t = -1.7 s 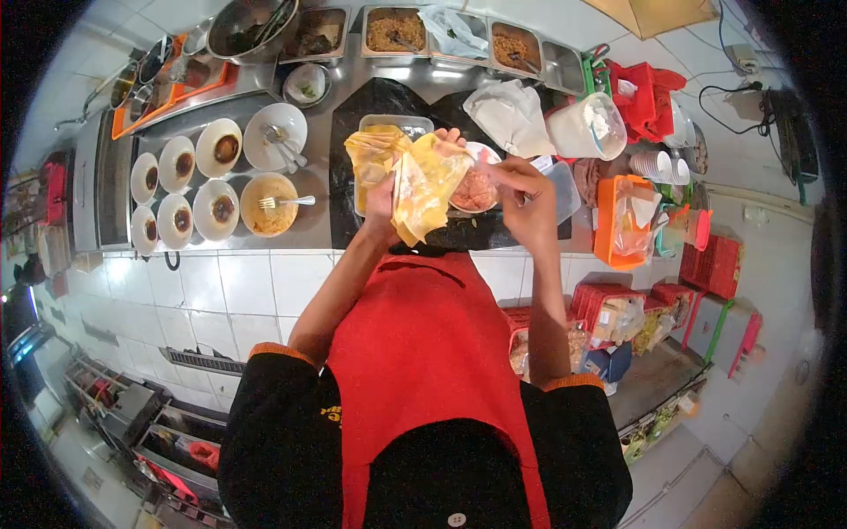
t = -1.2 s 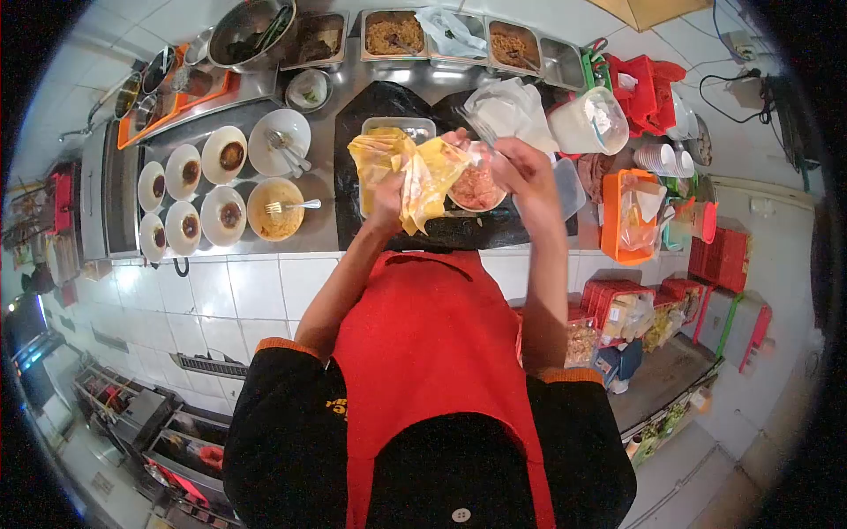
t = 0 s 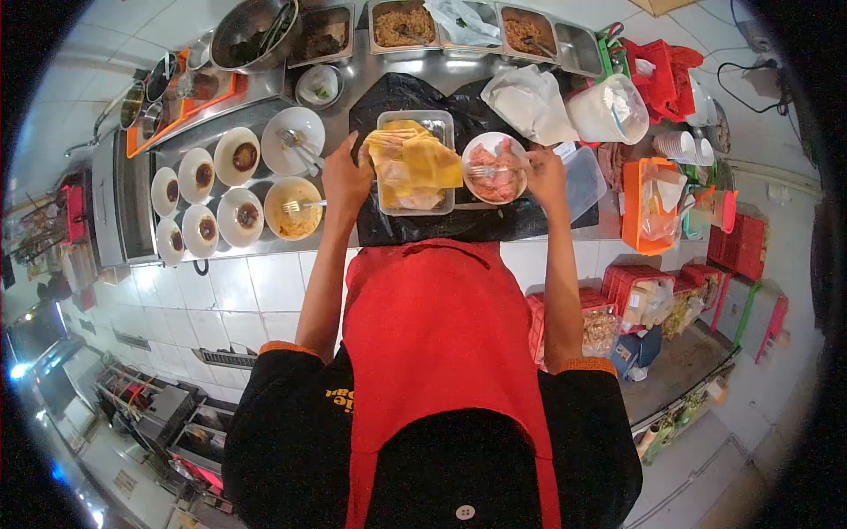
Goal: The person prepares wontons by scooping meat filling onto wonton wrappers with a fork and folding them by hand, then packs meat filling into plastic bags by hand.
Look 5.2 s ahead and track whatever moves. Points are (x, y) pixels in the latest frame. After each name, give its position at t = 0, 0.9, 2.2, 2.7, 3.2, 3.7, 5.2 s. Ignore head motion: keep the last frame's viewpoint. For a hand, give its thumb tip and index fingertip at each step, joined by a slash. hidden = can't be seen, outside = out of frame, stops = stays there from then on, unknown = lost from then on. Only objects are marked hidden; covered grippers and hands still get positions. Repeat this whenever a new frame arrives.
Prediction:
red-printed pack of plastic bags: hidden hidden hidden hidden hidden (718, 180) (687, 165)
translucent plastic lid: (582, 183) (582, 183) (584, 186) (604, 186) (628, 202) (607, 194) (569, 187)
left hand: (367, 149)/(356, 134) (402, 117)/(401, 100) (439, 180)/(446, 166) (509, 187)/(508, 174) (609, 207)/(621, 199) (618, 222)/(623, 211) (661, 207)/(656, 199)
right hand: (529, 165)/(530, 158) (424, 166)/(419, 155) (548, 185)/(545, 184) (567, 196)/(566, 191) (622, 234)/(625, 225) (616, 163)/(625, 153) (701, 158)/(700, 158)

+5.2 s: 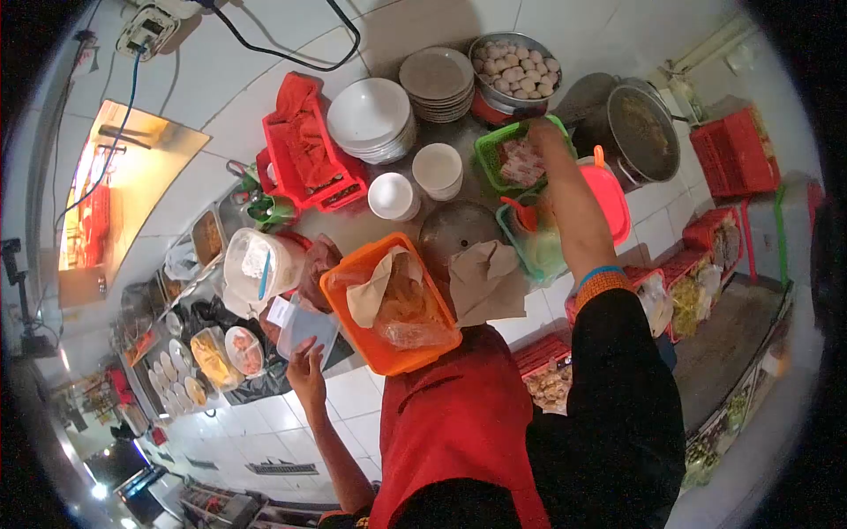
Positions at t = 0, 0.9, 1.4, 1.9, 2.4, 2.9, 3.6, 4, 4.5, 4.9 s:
red-printed pack of plastic bags: (521, 161) (477, 167) (314, 328) (267, 359) (279, 344) (281, 341) (296, 349) (296, 350) (303, 344) (339, 333)
left hand: (314, 351)/(311, 342) (451, 255)/(437, 234) (316, 335)/(279, 323) (265, 381)/(219, 379) (267, 374)/(229, 368) (267, 372)/(228, 364) (267, 387)/(229, 390) (264, 390)/(232, 393) (275, 390)/(255, 386) (294, 391)/(281, 386)
right hand: (528, 135)/(533, 134) (528, 144)/(518, 121) (298, 385)/(289, 367) (231, 411)/(227, 400) (247, 385)/(247, 379) (238, 379)/(236, 375) (253, 384)/(253, 383) (251, 391)/(252, 387) (251, 392)/(248, 387) (281, 397)/(275, 389)

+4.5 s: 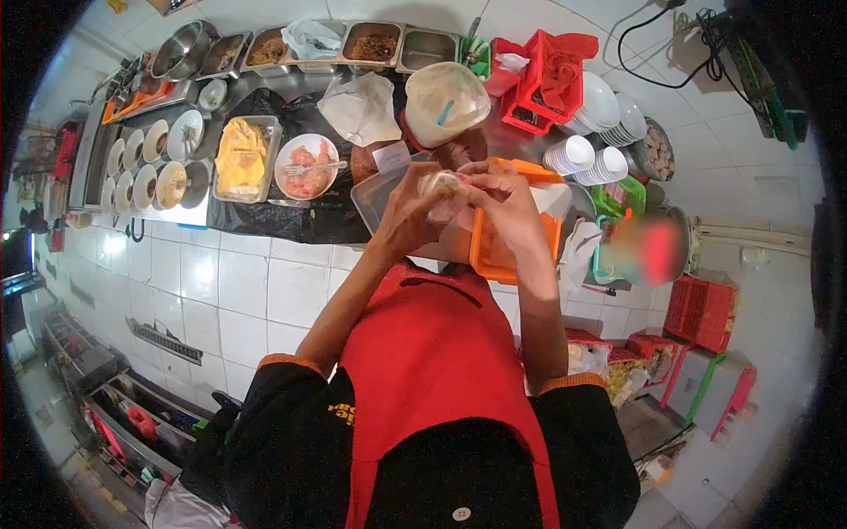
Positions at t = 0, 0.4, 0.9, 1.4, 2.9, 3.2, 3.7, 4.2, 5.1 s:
red-printed pack of plastic bags: (443, 196) (501, 209) (589, 218) (647, 197) (618, 196) (618, 196) (618, 196) (618, 196) hidden
clear plastic bag: hidden hidden hidden hidden (452, 233) (372, 263) (377, 209) (359, 219) (338, 205)
left hand: (450, 211)/(455, 189) (507, 223)/(521, 206) (612, 233)/(625, 224) (675, 210)/(685, 197) (448, 258)/(440, 241) (365, 287)/(361, 273) (328, 256)/(329, 249) (311, 216)/(308, 203) (277, 199)/(279, 204)
right hand: (463, 189)/(458, 182) (560, 212)/(551, 202) (665, 246)/(659, 236) (709, 208)/(702, 201) (492, 277)/(469, 249) (387, 274)/(384, 262) (379, 194)/(376, 187) (362, 195)/(356, 186) (352, 155)/(360, 149)

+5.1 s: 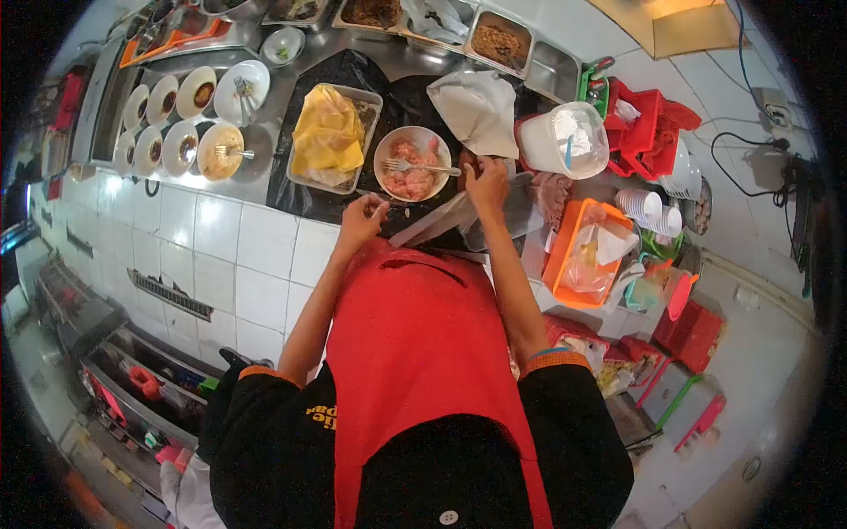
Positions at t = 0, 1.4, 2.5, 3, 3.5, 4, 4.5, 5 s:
clear plastic bag: (434, 222) (434, 222) (434, 222) (434, 222) (434, 222) (434, 222) (434, 222) (461, 210)
brown cloth: (471, 165) (522, 166) (547, 198) (514, 200) (543, 183) (561, 212) (528, 218) (558, 208)
left hand: (385, 202)/(384, 205) (484, 144)/(500, 155) (542, 201)/(553, 201) (506, 185)/(514, 193) (544, 198)/(545, 196) (538, 235)/(538, 220) (528, 194)/(535, 201) (464, 224)/(462, 215)
right hand: (469, 166)/(477, 160) (535, 181)/(539, 177) (549, 230)/(560, 203) (529, 233)/(505, 216) (561, 236)/(541, 225) (573, 221)/(570, 208) (538, 243)/(552, 225) (521, 213)/(525, 201)

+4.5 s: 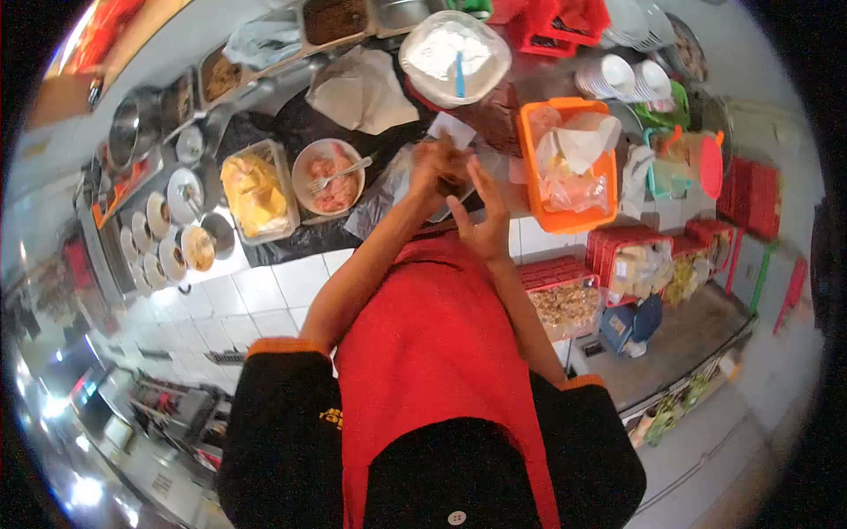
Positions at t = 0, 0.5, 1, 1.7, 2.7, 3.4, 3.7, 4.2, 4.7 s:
clear plastic bag: (380, 198) (393, 192) (398, 194) (415, 178) (403, 189) (371, 161) (363, 174) (372, 182) (362, 189)
brown cloth: (451, 168) (485, 141) stops
left hand: (438, 143)/(455, 144) (389, 210)/(386, 200) (392, 184)/(380, 165) (400, 202)/(398, 186) (386, 183)/(384, 177) (364, 190)/(352, 177) (339, 185)/(338, 181) (331, 196)/(341, 180) (345, 213)/(342, 196)
right hand: (459, 196)/(468, 166) (434, 170)/(435, 153) (411, 188)/(415, 173) (424, 166)/(424, 166) (414, 183)/(412, 170) (397, 178)/(392, 178) (381, 164)/(369, 169) (384, 146)/(373, 158) (358, 192)/(364, 171)

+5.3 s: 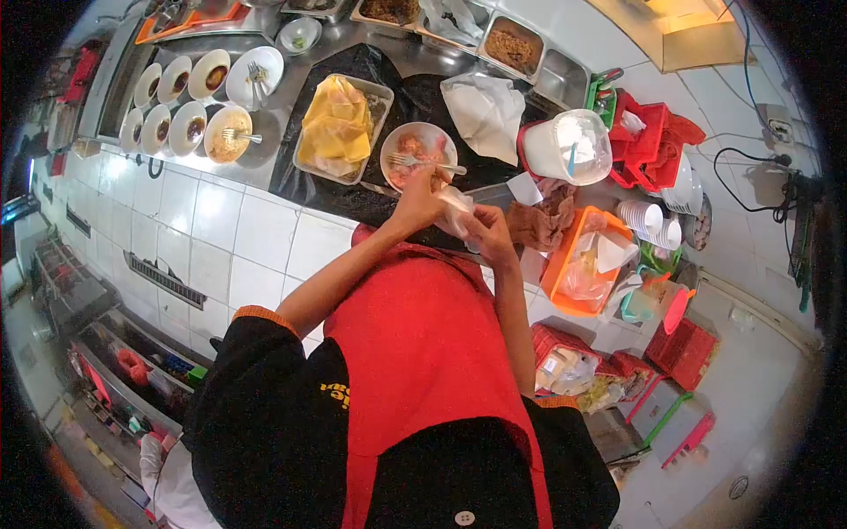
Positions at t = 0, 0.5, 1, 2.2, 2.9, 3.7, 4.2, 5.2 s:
metal fork: (426, 163) (426, 163) (418, 161) (327, 133) stops
clear plastic bag: (454, 210) (477, 220) (490, 225) (439, 146) (429, 161) (413, 175) (435, 170) (402, 167)
left hand: (449, 196)/(446, 182) (474, 204)/(475, 200) (465, 180)/(469, 167) (306, 99)/(297, 94) (389, 181)/(408, 190) (380, 177)/(404, 186) (379, 175)/(402, 184) (373, 168)/(399, 176)
right hand: (467, 220)/(459, 211) (508, 220)/(480, 199) (494, 222)/(482, 207) (440, 149)/(443, 145) (433, 172)/(429, 162) (405, 188)/(416, 173) (432, 168)/(428, 172) (401, 178)/(409, 160)

